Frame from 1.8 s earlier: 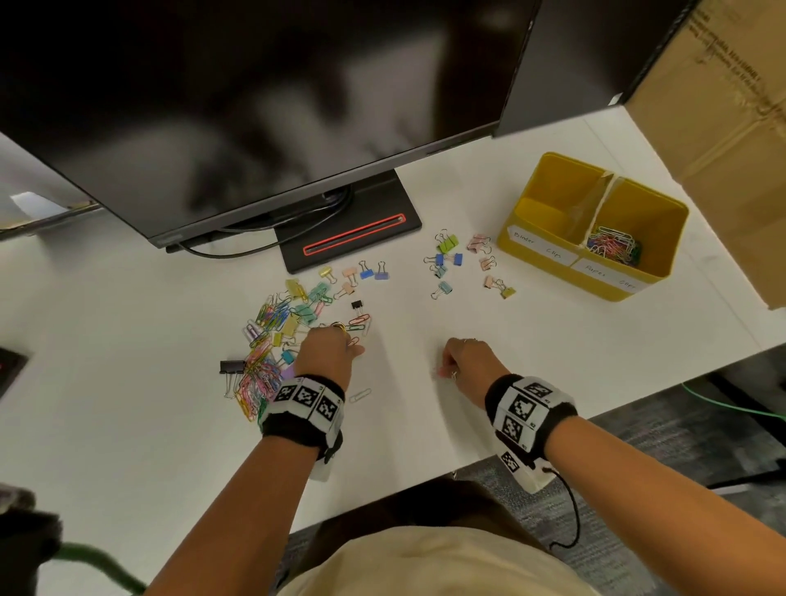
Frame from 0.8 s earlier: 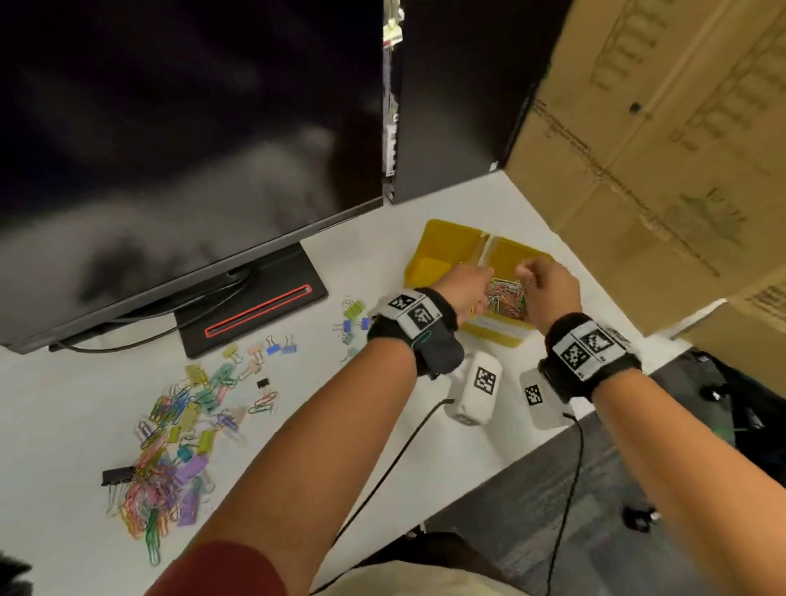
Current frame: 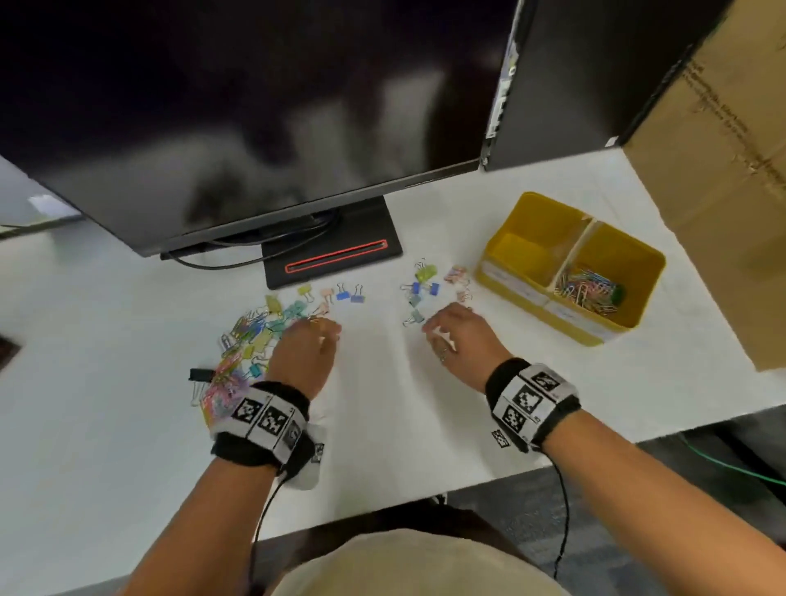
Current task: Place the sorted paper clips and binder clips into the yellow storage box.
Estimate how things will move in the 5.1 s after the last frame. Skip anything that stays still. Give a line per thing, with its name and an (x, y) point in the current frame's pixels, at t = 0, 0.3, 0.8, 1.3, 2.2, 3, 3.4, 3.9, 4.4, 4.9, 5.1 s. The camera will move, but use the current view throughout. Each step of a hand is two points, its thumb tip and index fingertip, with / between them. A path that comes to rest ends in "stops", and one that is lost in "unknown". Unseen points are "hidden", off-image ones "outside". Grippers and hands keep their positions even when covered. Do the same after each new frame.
small black binder clip: (327, 325) (327, 326) (363, 317) (397, 309) stops
bunch of mostly pink and green paper clips: (225, 388) (225, 388) (225, 388) (225, 388) (162, 410) (153, 414) (166, 411) (212, 448) (261, 423) stops
purple binder clip: hidden hidden hidden hidden (189, 413) (188, 413) (218, 390) (215, 356) stops
purple binder clip: (259, 381) (259, 381) (259, 381) (259, 381) (259, 381) (259, 381) (259, 381) (259, 381) (284, 367) (259, 356) (259, 356)
large black binder clip: (201, 375) (201, 375) (201, 375) (201, 375) (141, 381) (139, 382) (139, 382) (142, 378) (148, 381) stops
left hand: (332, 334)/(343, 331) (277, 353)/(280, 337) (305, 354)/(307, 353) (310, 351)/(308, 352) (185, 416)/(181, 402) (167, 430)/(169, 418) (175, 422)/(173, 400) (139, 412)/(146, 382) (175, 478)/(170, 447) (232, 457)/(203, 445) (239, 450)/(229, 427)
right hand: (438, 334)/(428, 328) (339, 324)/(326, 311) (399, 310)/(394, 302) (348, 354)/(333, 342) (301, 399)/(291, 397) (198, 384)/(188, 381) (215, 386)/(211, 388) (215, 427)/(198, 416) (311, 381)/(281, 376) (317, 374)/(299, 365) (270, 385)/(275, 374)

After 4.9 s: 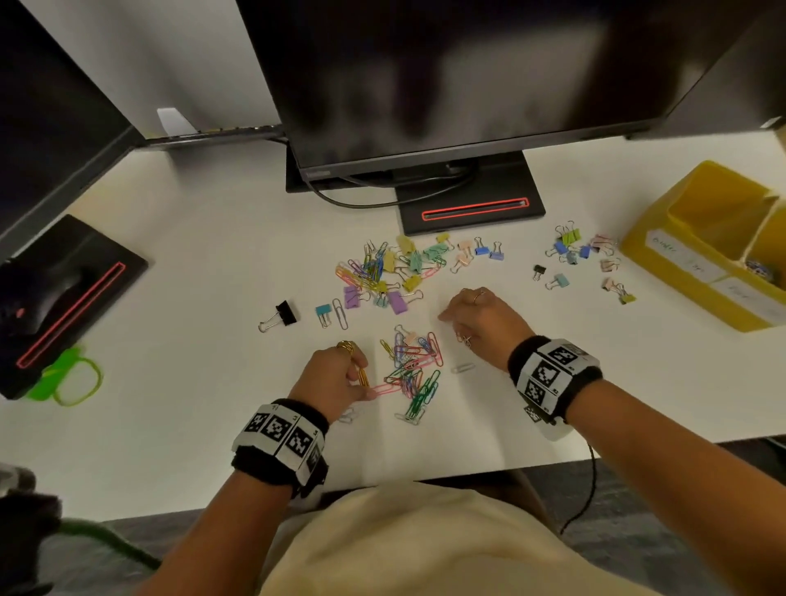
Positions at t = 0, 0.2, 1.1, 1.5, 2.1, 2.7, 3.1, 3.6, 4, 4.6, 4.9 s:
bunch of mostly pink and green paper clips: (413, 366) (414, 372) (433, 366) (429, 364) (427, 366) (476, 333) (599, 279) outside hidden hidden hidden
few green and red paper clips: hidden hidden hidden hidden hidden hidden hidden (493, 295) (493, 295) (471, 343) (455, 349)
left hand: (375, 398)/(360, 381) (386, 392)/(376, 368) (416, 377)/(419, 359) (380, 423)/(387, 404) (446, 402)/(409, 337) (413, 351)/(415, 335) (558, 275)/(552, 275) outside (717, 240)/(704, 229) (466, 358)/(464, 322) (443, 382)/(430, 333)
right hand: (464, 326)/(441, 315) (420, 330)/(418, 321) (494, 277)/(466, 263) (495, 346)/(465, 322) (443, 384)/(432, 324) (516, 336)/(498, 308) (618, 284)/(611, 287) outside (764, 253)/(759, 240) (561, 339)/(542, 316) (584, 364)/(563, 337)

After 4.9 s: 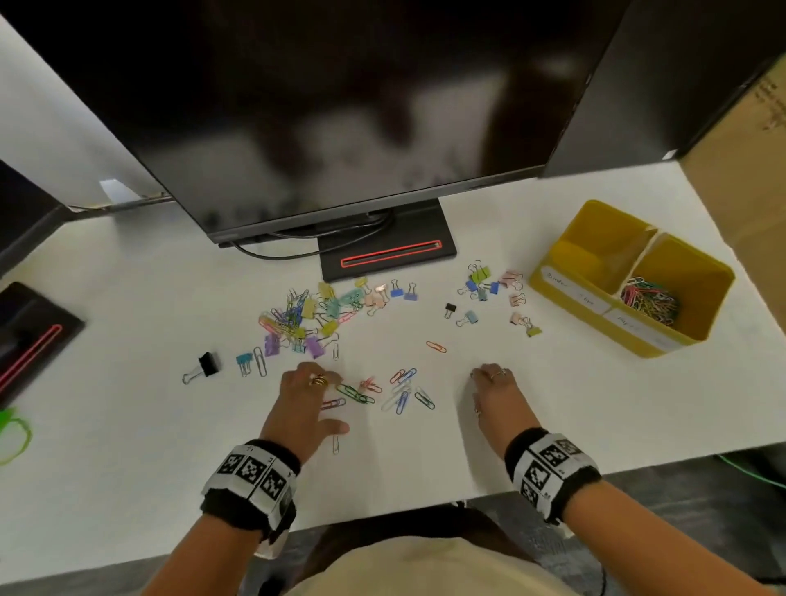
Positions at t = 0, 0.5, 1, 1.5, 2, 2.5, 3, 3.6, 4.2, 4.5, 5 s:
few green and red paper clips: (356, 392) (361, 393) (352, 400) (342, 387) (331, 374) (309, 398) (346, 407) (334, 419) (358, 398) (356, 394) (318, 362)
few blue and orange paper clips: (407, 388) (407, 388) (397, 385) (401, 376) (405, 365) (451, 368) (419, 399) (428, 384) (395, 380) (395, 382) (424, 401)
left hand: (349, 424)/(341, 376) (382, 413)/(362, 362) (342, 428)/(353, 403) (337, 394)/(348, 369) (347, 380)/(349, 370) (322, 362)/(319, 376) (349, 409)/(328, 405) (339, 392)/(349, 402) (377, 400)/(359, 392) (371, 393)/(358, 389) (330, 362)/(334, 356)
right hand: (490, 399)/(475, 372) (438, 351)/(430, 325) (402, 379)/(398, 389) (410, 379)/(399, 362) (406, 362)/(397, 364) (438, 341)/(440, 352) (429, 395)/(428, 390) (422, 381)/(408, 378) (378, 396)/(385, 383) (395, 389)/(395, 389) (403, 420)/(412, 414)

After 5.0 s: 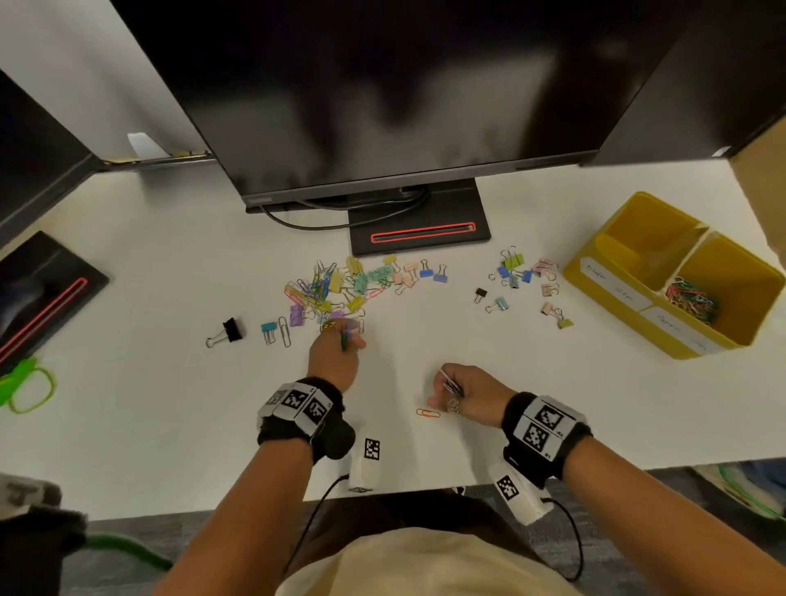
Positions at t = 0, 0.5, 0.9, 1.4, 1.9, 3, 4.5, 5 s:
few green and red paper clips: (346, 337) (450, 316) (552, 295) (712, 262) hidden hidden hidden hidden
few blue and orange paper clips: (451, 385) (428, 400) (442, 397) (761, 276) hidden hidden hidden hidden
left hand: (357, 338)/(360, 333) (372, 322)/(353, 322) (369, 322)/(359, 320) (703, 250)/(683, 269) (770, 245)/(743, 280) (388, 297)/(364, 270) (261, 344)/(269, 330) (301, 379)/(297, 372)
right hand: (428, 402)/(439, 396) (441, 396)/(426, 400) (439, 389)/(435, 391) (738, 284)/(730, 270) outside/(763, 248) (441, 298)/(422, 269) (361, 303)/(330, 286) (327, 304)/(314, 288)

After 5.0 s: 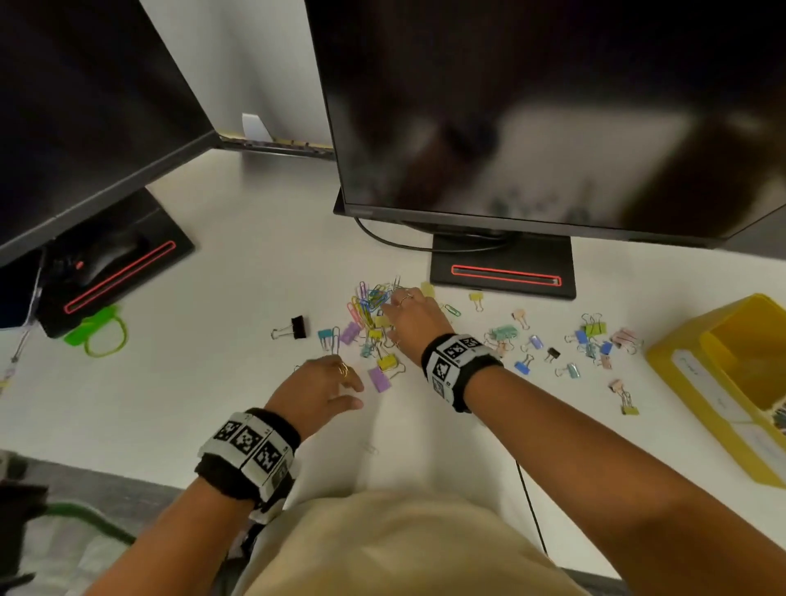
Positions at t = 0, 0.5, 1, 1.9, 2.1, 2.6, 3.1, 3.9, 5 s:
bunch of mostly blue and yellow paper clips: (371, 306) (371, 306) (371, 306) (371, 306) (371, 306) (370, 344) (389, 348) (395, 353) hidden
purple binder clip: (379, 379) (379, 379) (379, 379) (461, 406) stops
left hand: (359, 398)/(356, 388) (357, 354)/(363, 330) (333, 340)/(331, 336) (367, 356)/(373, 344) (342, 365)/(350, 356) (345, 326)/(354, 288) (390, 373)/(370, 329) (369, 350)/(375, 321) (293, 396)/(299, 359)
right hand: (396, 325)/(386, 305) (458, 371)/(450, 358) (375, 384)/(375, 368) (428, 345)/(423, 341) (412, 320)/(399, 304) (387, 347)/(376, 324) (430, 347)/(426, 315) (425, 344)/(407, 318) (339, 346)/(303, 326)

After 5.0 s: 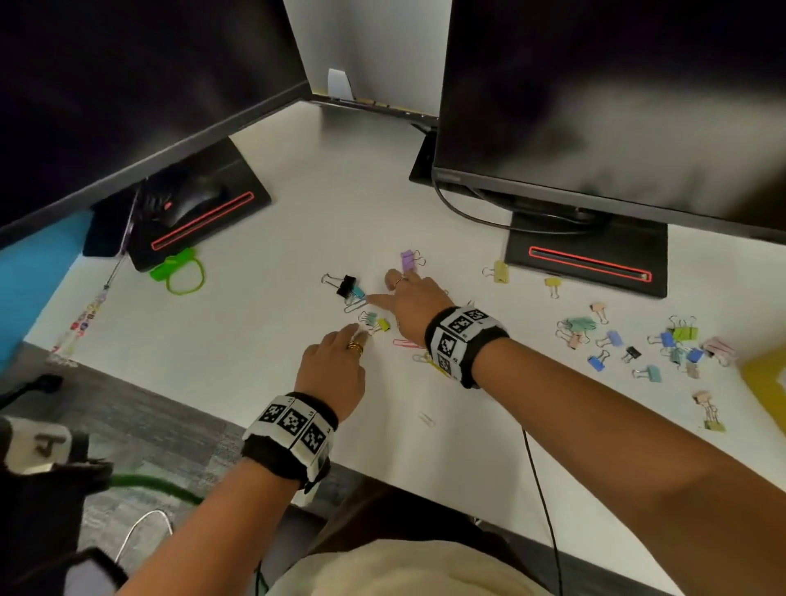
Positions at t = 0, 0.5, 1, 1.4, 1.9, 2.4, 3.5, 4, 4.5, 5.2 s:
bunch of mostly blue and yellow paper clips: hidden (435, 356) (456, 355) (453, 356) (459, 360) (468, 364) outside hidden hidden hidden
small cluster of colored paper clips: hidden hidden hidden hidden hidden hidden (546, 394) (534, 392) (492, 383) (493, 390)
left hand: (357, 357)/(364, 321) (343, 348)/(371, 328) (449, 427)/(435, 352) (447, 400)/(428, 335) (456, 389)/(445, 340) (441, 348)/(442, 341) outside (509, 364)/(494, 345) (446, 394)/(459, 340) (462, 400)/(465, 363)
right hand: (405, 314)/(370, 290) (459, 357)/(431, 333) (475, 378)/(468, 324) (465, 380)/(446, 323) (479, 377)/(467, 337) (503, 366)/(490, 345) outside outside (523, 395)/(500, 364) (479, 424)/(493, 360)

